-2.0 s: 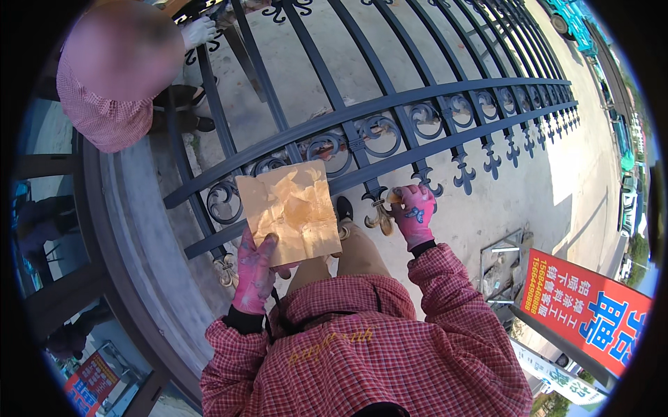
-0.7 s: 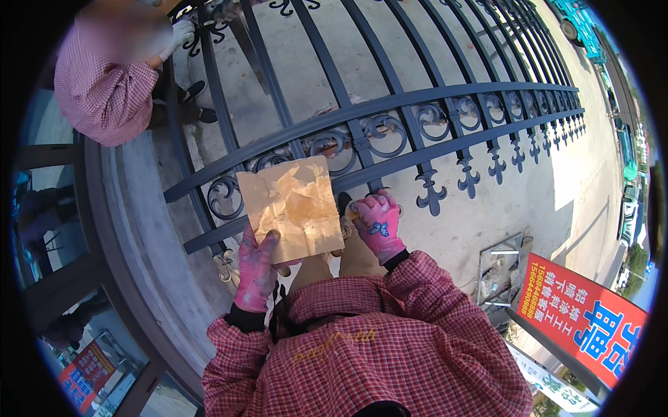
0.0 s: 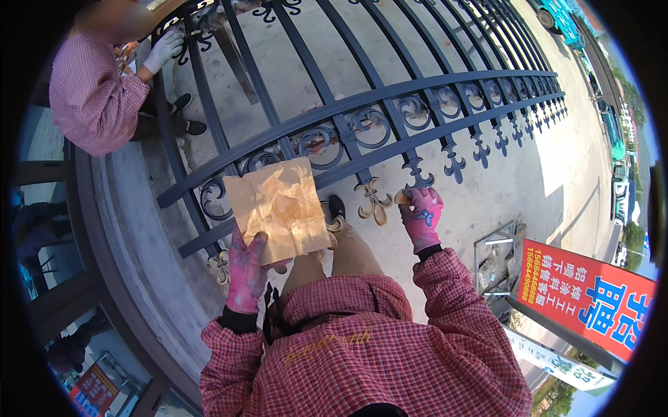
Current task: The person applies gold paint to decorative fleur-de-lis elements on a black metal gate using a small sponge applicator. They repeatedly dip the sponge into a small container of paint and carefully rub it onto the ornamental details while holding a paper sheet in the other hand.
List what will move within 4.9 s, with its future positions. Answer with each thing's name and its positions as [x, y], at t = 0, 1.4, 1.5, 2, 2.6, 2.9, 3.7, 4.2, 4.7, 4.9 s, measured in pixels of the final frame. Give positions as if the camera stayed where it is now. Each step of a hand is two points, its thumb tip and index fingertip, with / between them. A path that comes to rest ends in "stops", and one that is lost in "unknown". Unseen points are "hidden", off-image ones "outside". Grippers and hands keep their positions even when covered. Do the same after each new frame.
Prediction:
gold paint-covered paper sheet: [278, 212] [391, 195] [392, 195] [370, 200] [356, 192] [357, 187] [358, 184] [349, 187] stops
small sponge applicator: [403, 198] [428, 190] [427, 192] [449, 190] [418, 196] [424, 186] [419, 179] [422, 174] [421, 172] [425, 167]
left hand: [261, 233]/[257, 212] [377, 217]/[363, 195] [381, 216]/[366, 195] [356, 223]/[340, 200] [342, 216]/[327, 195] [346, 209]/[329, 190] [347, 207]/[331, 187] [336, 211]/[321, 193] [333, 207]/[320, 191] [333, 206]/[320, 190]
right hand: [394, 206]/[396, 196] [432, 204]/[439, 182] [430, 206]/[434, 185] [446, 200]/[451, 186] [421, 201]/[421, 191] [429, 188]/[426, 180] [423, 186]/[421, 175] [422, 182]/[420, 173] [422, 178]/[423, 169] [425, 175]/[426, 163]

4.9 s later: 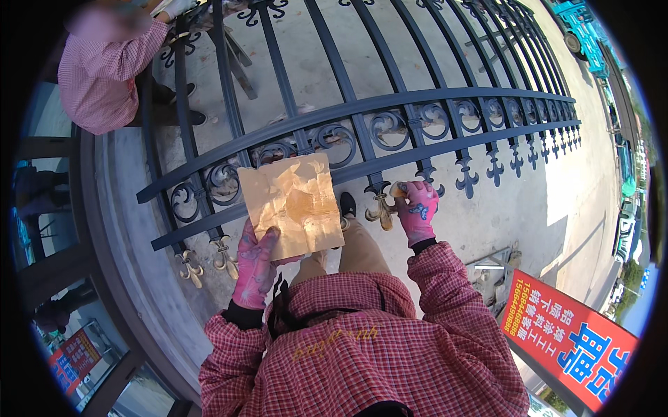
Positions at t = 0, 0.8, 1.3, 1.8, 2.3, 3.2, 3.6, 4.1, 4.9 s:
gold paint-covered paper sheet: [292, 206] [290, 203] [288, 204] [286, 206] [283, 208] [318, 222] [355, 229] [347, 191] [350, 190]
small sponge applicator: [398, 191] [373, 201] [371, 200] [353, 209] [394, 202] [420, 235] [388, 237] [448, 205] [430, 200]
left hand: [271, 229]/[266, 209] [272, 225]/[267, 205] [269, 227]/[264, 206] [268, 228]/[262, 208] [266, 230]/[262, 211] [297, 243]/[293, 218] [334, 249]/[331, 222] [332, 218]/[320, 196] [337, 213]/[325, 191]
right hand: [396, 199]/[399, 186] [378, 205]/[377, 195] [369, 205]/[368, 195] [357, 213]/[358, 201] [394, 209]/[396, 200] [415, 243]/[426, 231] [390, 250]/[394, 232] [444, 214]/[450, 201] [434, 205]/[434, 195]

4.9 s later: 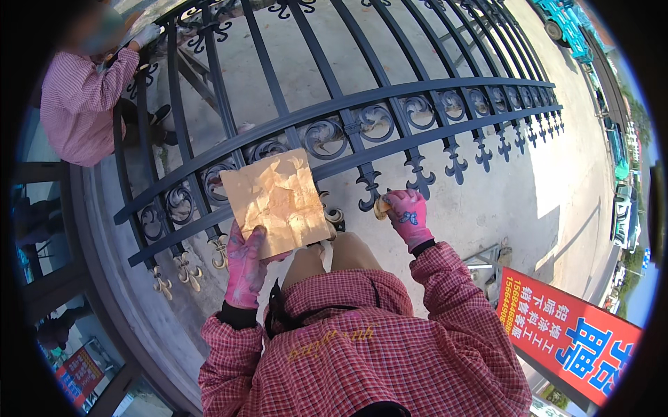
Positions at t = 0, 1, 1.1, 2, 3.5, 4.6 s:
gold paint-covered paper sheet: [276, 204] [278, 202] [279, 202] [279, 202] [274, 203] [358, 205]
small sponge applicator: [383, 205] [353, 220] [378, 207] [375, 186] [370, 207] [391, 201]
left hand: [259, 228]/[255, 207] [262, 224]/[258, 207] [263, 224]/[257, 207] [265, 228]/[257, 208] [257, 230]/[251, 207] [339, 223]/[335, 202]
right hand: [389, 210]/[387, 200] [358, 224]/[355, 213] [377, 214]/[380, 201] [381, 190]/[381, 179] [371, 212]/[373, 201] [392, 214]/[394, 192]

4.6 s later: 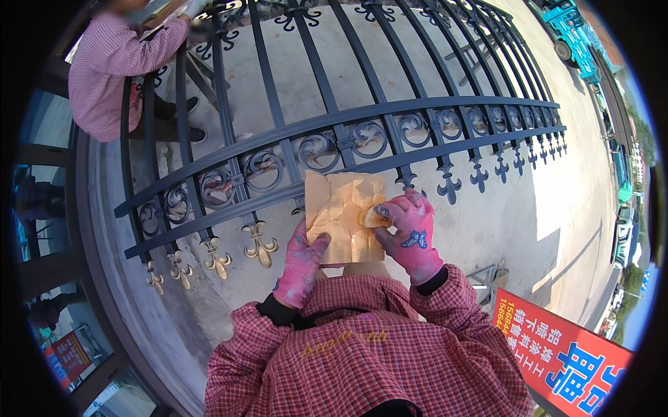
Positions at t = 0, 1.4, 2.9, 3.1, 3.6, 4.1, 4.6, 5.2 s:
gold paint-covered paper sheet: [344, 218] [335, 194] [321, 197] [324, 193] [324, 193] [327, 194] [325, 193] [343, 195]
small sponge applicator: [376, 217] [418, 196] [406, 191] [413, 185] [419, 181] [392, 191] [412, 198] [432, 204]
left hand: [324, 234]/[322, 214] [319, 214]/[311, 196] [306, 217]/[299, 199] [307, 214]/[300, 195] [309, 214]/[303, 196] [310, 215]/[303, 196] [309, 213]/[303, 195] [325, 214]/[317, 195]
right hand: [377, 229]/[379, 208] [418, 203]/[421, 194] [407, 198]/[410, 189] [413, 193]/[418, 181] [415, 189]/[420, 180] [392, 197]/[396, 185] [412, 205]/[413, 193] [426, 213]/[431, 203]

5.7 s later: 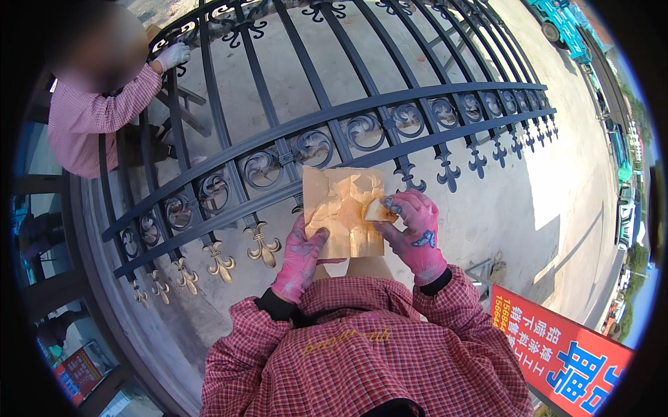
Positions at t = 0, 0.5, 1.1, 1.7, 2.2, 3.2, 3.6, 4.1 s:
gold paint-covered paper sheet: [343, 213] [364, 190] [353, 186] [338, 188] [333, 188] [335, 180] stops
small sponge applicator: [379, 211] [440, 195] [411, 193] [398, 197] [419, 195] [418, 178] [410, 175] [391, 183]
left hand: [323, 230]/[318, 207] [351, 212]/[337, 193] [340, 207]/[327, 190] [324, 209]/[314, 193] [317, 208]/[308, 192] [319, 197]/[310, 183] [324, 192]/[310, 182] [319, 195]/[309, 184]
right hand: [379, 225]/[387, 205] [436, 206]/[440, 191] [407, 204]/[412, 192] [398, 208]/[398, 195] [422, 200]/[424, 188] [410, 188]/[413, 177] [410, 183]/[414, 171] [393, 190]/[395, 178]

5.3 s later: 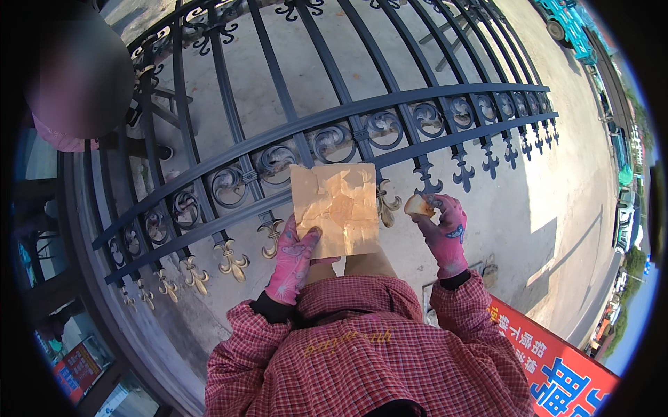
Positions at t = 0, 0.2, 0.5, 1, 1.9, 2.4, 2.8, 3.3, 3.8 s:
gold paint-covered paper sheet: [335, 211] [356, 211] [380, 200] [364, 185] [336, 185] stops
small sponge applicator: [419, 205] [385, 206] [404, 206] [428, 219] [442, 180] [417, 191] [435, 175] [438, 167] [416, 178]
left hand: [316, 230]/[311, 208] [335, 229]/[330, 205] [362, 219]/[355, 197] [355, 207]/[338, 192] [325, 205]/[313, 190] [322, 209]/[310, 192] [318, 209]/[306, 193] stops
right hand: [414, 218]/[424, 200] [386, 221]/[391, 200] [412, 215]/[411, 198] [429, 225]/[429, 213] [441, 187]/[442, 178] [418, 199]/[422, 186] [430, 183]/[434, 171] [435, 175]/[440, 164] [415, 188]/[418, 175]

